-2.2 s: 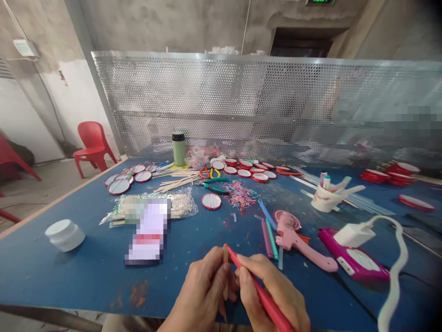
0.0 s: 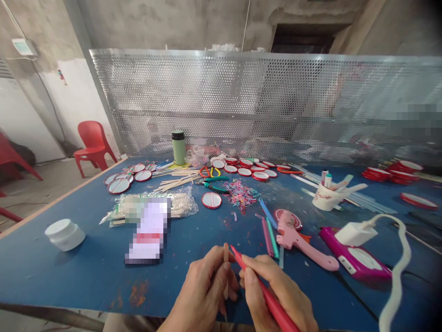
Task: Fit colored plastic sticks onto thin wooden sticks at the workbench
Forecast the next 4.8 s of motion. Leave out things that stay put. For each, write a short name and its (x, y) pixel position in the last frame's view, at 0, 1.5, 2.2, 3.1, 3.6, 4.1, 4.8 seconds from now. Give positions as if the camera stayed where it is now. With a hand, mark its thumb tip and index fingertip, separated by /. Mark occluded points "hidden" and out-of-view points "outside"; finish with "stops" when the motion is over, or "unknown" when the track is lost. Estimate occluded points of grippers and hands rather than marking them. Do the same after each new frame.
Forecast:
left hand: (234, 262)/(236, 276) (235, 264)/(235, 278) (237, 267)/(235, 280) (236, 265)/(234, 280) (234, 263)/(236, 276) (234, 261)/(234, 275) (235, 264)/(234, 261)
right hand: (253, 270)/(243, 262) (248, 268)/(239, 263) (249, 265)/(238, 261) (249, 265)/(238, 259) (249, 268)/(240, 260) (248, 273)/(239, 270) (246, 272)/(237, 276)

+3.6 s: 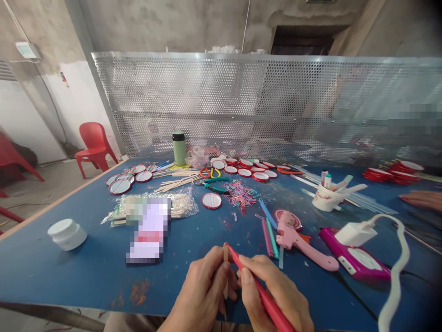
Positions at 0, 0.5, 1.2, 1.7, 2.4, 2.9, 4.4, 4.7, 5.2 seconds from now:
red marker pen: (262, 291) (260, 294) (258, 286) (257, 284) (255, 279) (256, 283) (254, 286) (251, 280) (256, 285)
left hand: (234, 263)/(236, 276) (234, 261)/(234, 275) (235, 263)/(234, 261) stops
right hand: (248, 267)/(240, 259) (247, 271)/(238, 268) (245, 271)/(237, 275) (245, 270)/(235, 274) stops

